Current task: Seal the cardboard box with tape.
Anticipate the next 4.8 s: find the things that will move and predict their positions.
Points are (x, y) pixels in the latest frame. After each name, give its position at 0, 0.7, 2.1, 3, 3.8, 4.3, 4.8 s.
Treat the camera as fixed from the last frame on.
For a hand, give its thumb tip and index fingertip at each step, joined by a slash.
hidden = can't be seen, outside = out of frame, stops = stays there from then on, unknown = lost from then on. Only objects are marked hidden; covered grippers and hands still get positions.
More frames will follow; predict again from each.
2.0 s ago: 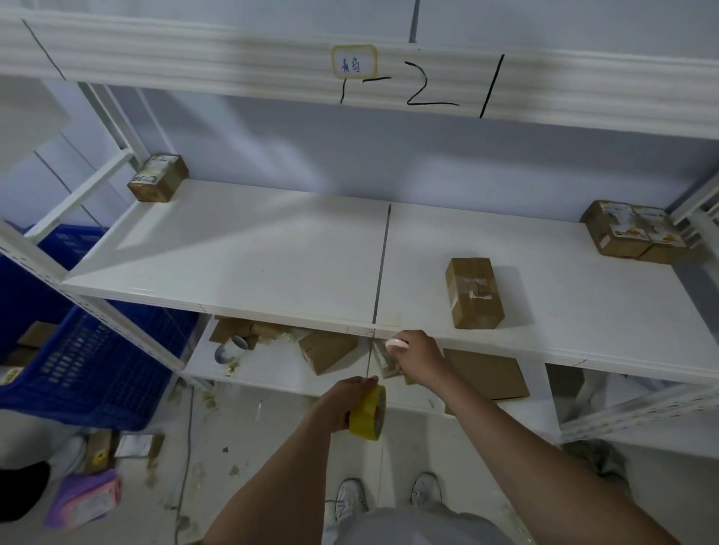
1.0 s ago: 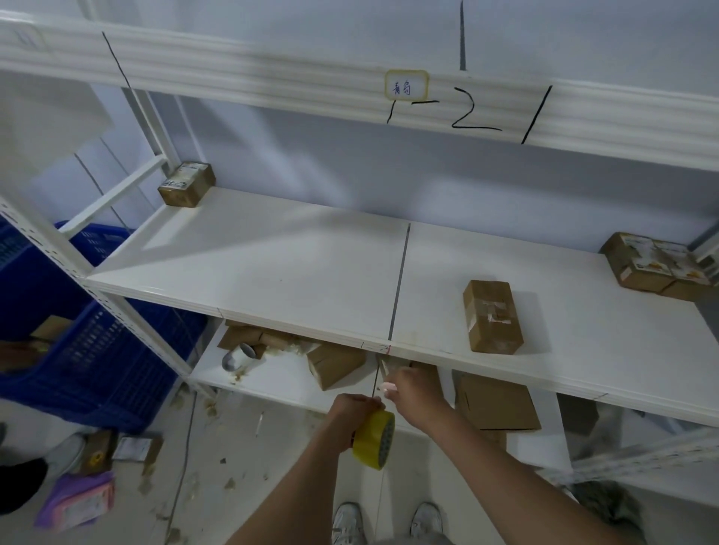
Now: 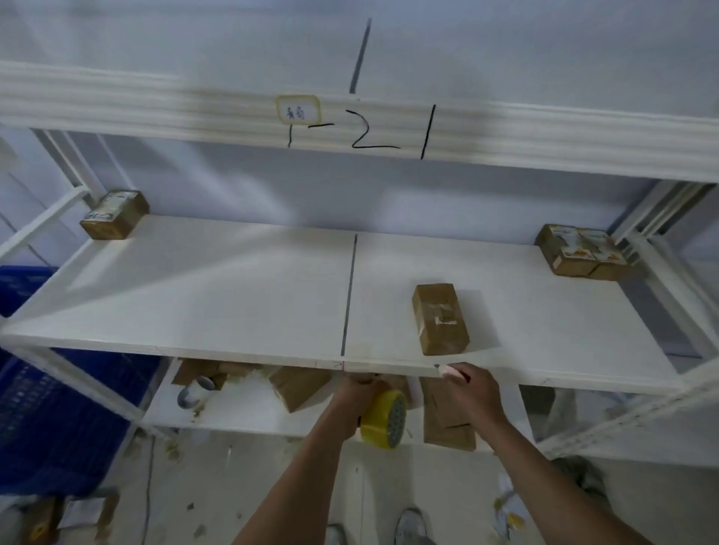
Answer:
yellow tape roll: (384, 419) (460, 361) (311, 388) (298, 392) (300, 385) stops
small pink utility knife: (452, 372) (537, 343) stops
left hand: (388, 384)/(387, 386) (459, 326)/(464, 329) (312, 364)/(310, 364) (305, 358)/(289, 368) (285, 350)/(280, 369) (345, 383)/(354, 379) (355, 383)/(355, 366)
right hand: (445, 373)/(440, 377) (532, 343)/(540, 359) (321, 352)/(320, 352) (312, 348)/(308, 347) (341, 315)/(347, 329) (362, 381)/(362, 378) (359, 386)/(355, 373)

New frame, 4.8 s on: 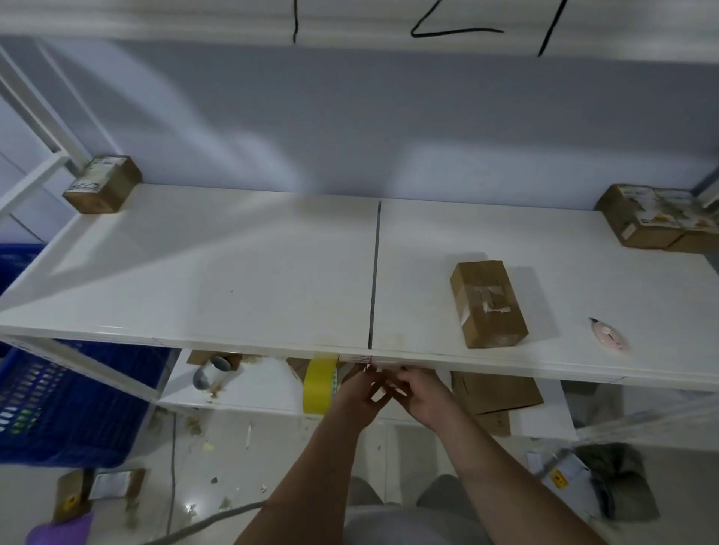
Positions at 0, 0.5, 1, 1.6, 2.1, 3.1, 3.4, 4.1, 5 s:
strip of clear tape: (379, 372) (382, 373) (390, 387) (391, 375) (396, 362) (455, 302) (486, 299) (519, 296) (503, 286)
left hand: (384, 380)/(383, 360) (388, 379)/(389, 377) (393, 412)/(394, 414) (395, 351)/(390, 364) (390, 354)/(388, 354) (449, 293)/(440, 295) (475, 281)/(466, 287) (497, 284)/(491, 282) (477, 282)/(465, 288)
right hand: (389, 382)/(383, 366) (388, 381)/(383, 379) (401, 419)/(397, 418) (401, 382)/(402, 384) (400, 366)/(404, 364) (469, 319)/(486, 321) (500, 319)/(509, 317) (552, 311)/(564, 304) (538, 293)/(539, 293)

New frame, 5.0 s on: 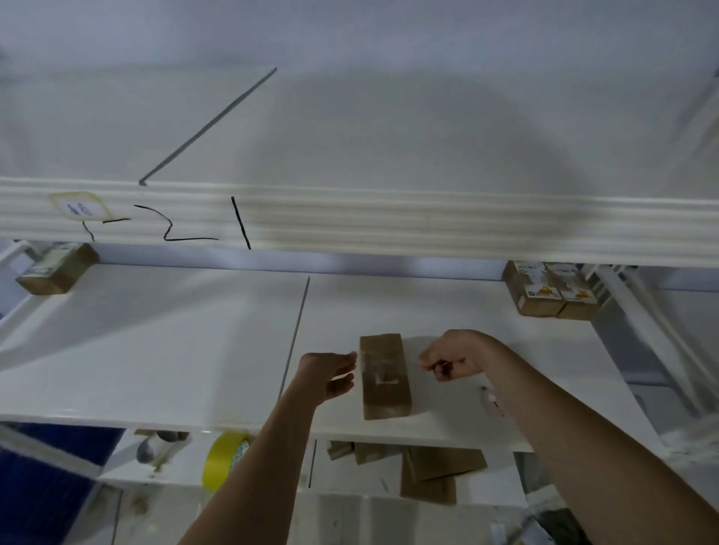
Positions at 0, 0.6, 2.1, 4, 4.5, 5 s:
strip of clear tape: (388, 361) (382, 360) (385, 371) hidden hidden (384, 376)
left hand: (360, 360)/(355, 364) (355, 361)/(350, 368) (357, 374)/(354, 375) unknown

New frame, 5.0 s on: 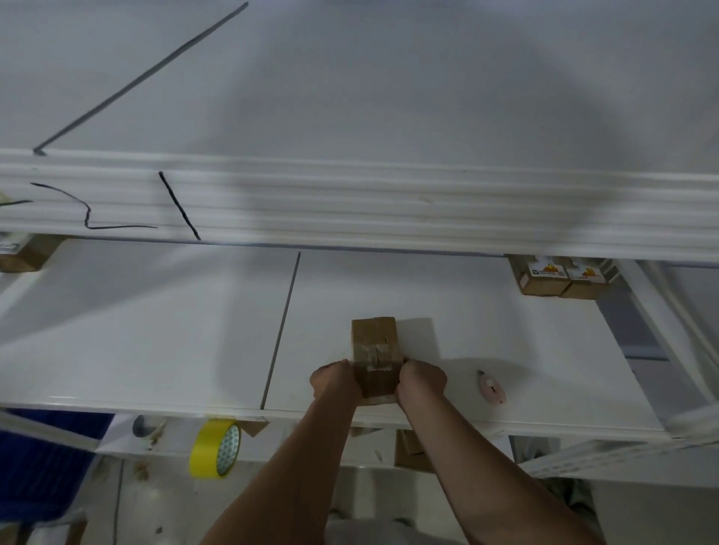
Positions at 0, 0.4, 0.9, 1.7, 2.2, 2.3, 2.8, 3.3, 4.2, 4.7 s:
left hand: (348, 369)/(342, 369) (343, 354)/(355, 360) (353, 355)/(357, 356) (371, 353)/(364, 362) (363, 360)/(359, 357) (369, 362)/(363, 355) (373, 378)/(360, 359) (358, 345)/(352, 347) (377, 378)/(354, 364) (375, 383)/(361, 379)
right hand: (403, 374)/(404, 376) (401, 353)/(394, 358) (403, 351)/(401, 355) (385, 348)/(391, 363) (390, 354)/(385, 365) (383, 352)/(382, 361) (385, 374)/(380, 357) (392, 334)/(403, 338) (387, 374)/(396, 382) (384, 376)/(399, 369)

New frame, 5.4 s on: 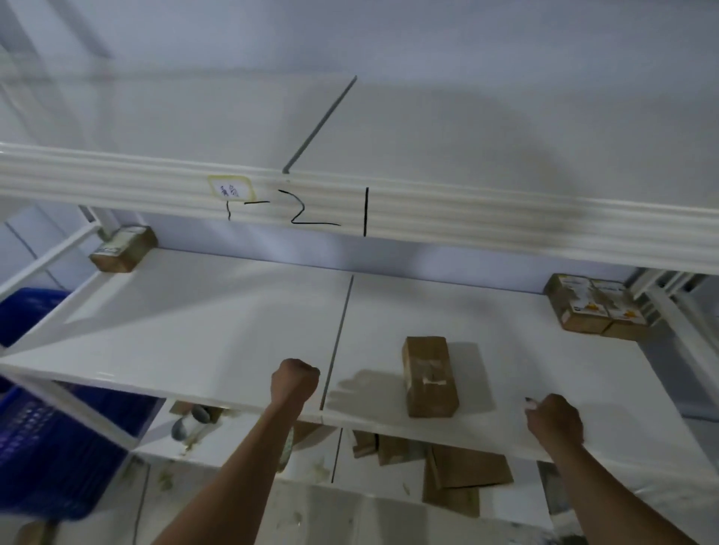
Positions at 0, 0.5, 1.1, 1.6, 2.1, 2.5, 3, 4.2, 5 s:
yellow tape roll: (285, 449) (285, 449) (274, 444) (267, 448) (269, 451) (268, 463) (270, 464) (261, 481) (265, 481)
small pink utility knife: (532, 405) (489, 380) (388, 340) (308, 392) (310, 405) (307, 403) (297, 406) (291, 414) (335, 362)
left hand: (311, 378)/(311, 382) (289, 392)/(282, 403) (272, 414)/(260, 424) (268, 429)/(265, 425) (271, 429)/(268, 423) (271, 432)/(273, 430) (278, 432)/(279, 432) (266, 451)/(270, 449) (268, 443)/(269, 445)
right hand: (529, 405)/(540, 418) (481, 385)/(490, 394) (388, 338)/(392, 349) (305, 392)/(306, 396) (309, 400)/(308, 412) (304, 401)/(305, 406) (292, 405)/(295, 407) (289, 413)/(291, 416) (334, 361)/(336, 361)

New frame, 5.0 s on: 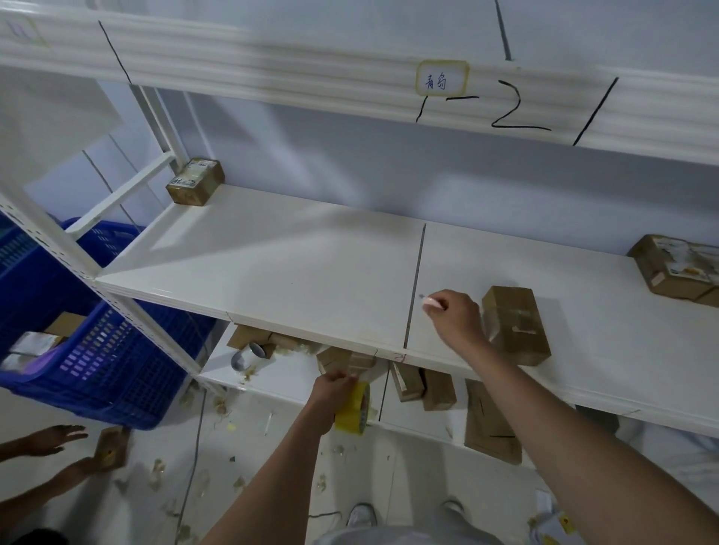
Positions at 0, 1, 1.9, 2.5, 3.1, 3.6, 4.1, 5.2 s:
yellow tape roll: (353, 407) (368, 401) (365, 403) (352, 407) (358, 401) (362, 396) (354, 383) (472, 302)
small pink utility knife: (433, 302) (562, 328) (553, 341) stops
left hand: (356, 373)/(357, 376) (368, 373)/(371, 376) (366, 371)/(368, 376) (354, 365)/(358, 376) (355, 359)/(361, 370) (352, 359)/(363, 369) (369, 339)/(374, 354) (485, 283)/(479, 287)
right hand: (427, 302)/(427, 303) (563, 320)/(562, 332) (451, 305)/(447, 308) (367, 344)/(363, 348) (370, 346)/(373, 342) (358, 330)/(360, 333) (393, 323)/(391, 325) (548, 295)/(544, 294)

